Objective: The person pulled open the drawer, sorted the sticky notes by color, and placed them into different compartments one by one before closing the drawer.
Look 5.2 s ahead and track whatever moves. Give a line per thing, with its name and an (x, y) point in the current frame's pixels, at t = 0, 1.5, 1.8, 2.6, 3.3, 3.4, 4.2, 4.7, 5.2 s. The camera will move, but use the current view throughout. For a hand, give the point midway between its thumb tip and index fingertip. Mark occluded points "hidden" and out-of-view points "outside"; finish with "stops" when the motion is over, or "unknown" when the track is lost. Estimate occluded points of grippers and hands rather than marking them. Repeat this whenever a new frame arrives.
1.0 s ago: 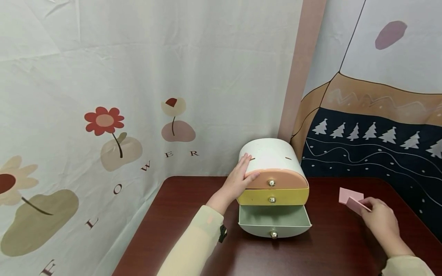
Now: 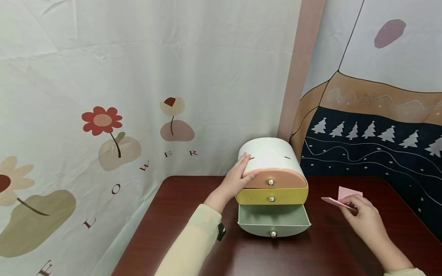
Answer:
pink sticky note pad: (338, 204) (313, 213) (307, 214) (290, 217) (283, 216) (283, 216) (281, 213) (279, 215) (278, 216)
right hand: (336, 207) (313, 220) (306, 222) (289, 223) (281, 220) (279, 219) (278, 217) stops

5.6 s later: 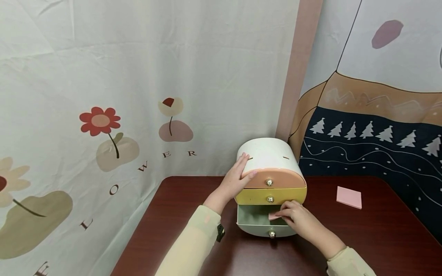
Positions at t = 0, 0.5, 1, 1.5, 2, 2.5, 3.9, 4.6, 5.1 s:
right hand: (273, 218) (275, 215) (289, 213) (307, 207) (326, 199) (337, 195) (345, 199) (347, 205) (347, 208)

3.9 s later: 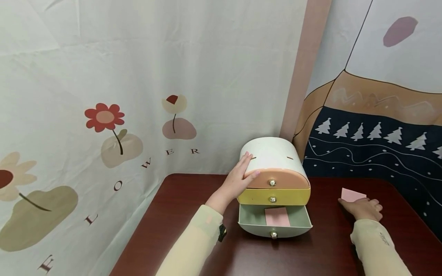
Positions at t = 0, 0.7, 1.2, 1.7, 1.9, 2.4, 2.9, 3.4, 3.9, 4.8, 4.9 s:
pink sticky note pad: (352, 195) (351, 197) (350, 198) (351, 200) (351, 199) (348, 200) (344, 198) (340, 199) (339, 199) (338, 202) (337, 203)
right hand: (350, 202) (351, 207) (352, 210) (352, 210) (351, 210) (354, 202) (349, 196) (343, 196) (339, 199) (337, 205) (337, 206)

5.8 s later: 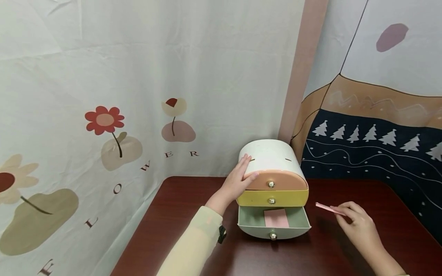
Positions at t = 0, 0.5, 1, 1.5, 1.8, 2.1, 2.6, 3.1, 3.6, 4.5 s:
pink sticky note pad: (330, 209) (322, 211) (313, 212) (298, 214) (291, 214) (285, 214) (280, 211) (278, 210) (277, 212) (276, 214)
right hand: (329, 214) (323, 216) (313, 216) (299, 218) (290, 219) (284, 217) (280, 214) (278, 212) (277, 213) (277, 216)

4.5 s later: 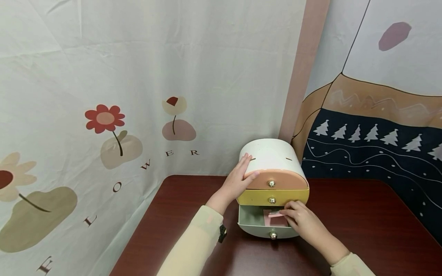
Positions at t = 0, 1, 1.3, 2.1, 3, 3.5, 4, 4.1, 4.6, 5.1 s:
green drawer with knob: (274, 224) (274, 224) (273, 224) (274, 221) (273, 218) stops
right hand: (277, 216) (277, 224) (277, 229) (277, 225) (277, 219) (276, 216) (276, 215) (276, 214) (278, 214) (278, 220)

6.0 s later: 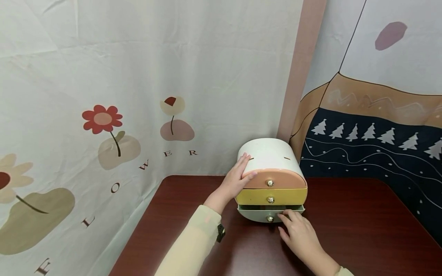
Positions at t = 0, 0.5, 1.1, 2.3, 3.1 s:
right hand: (274, 222) (267, 222) (264, 222) (263, 217) unknown

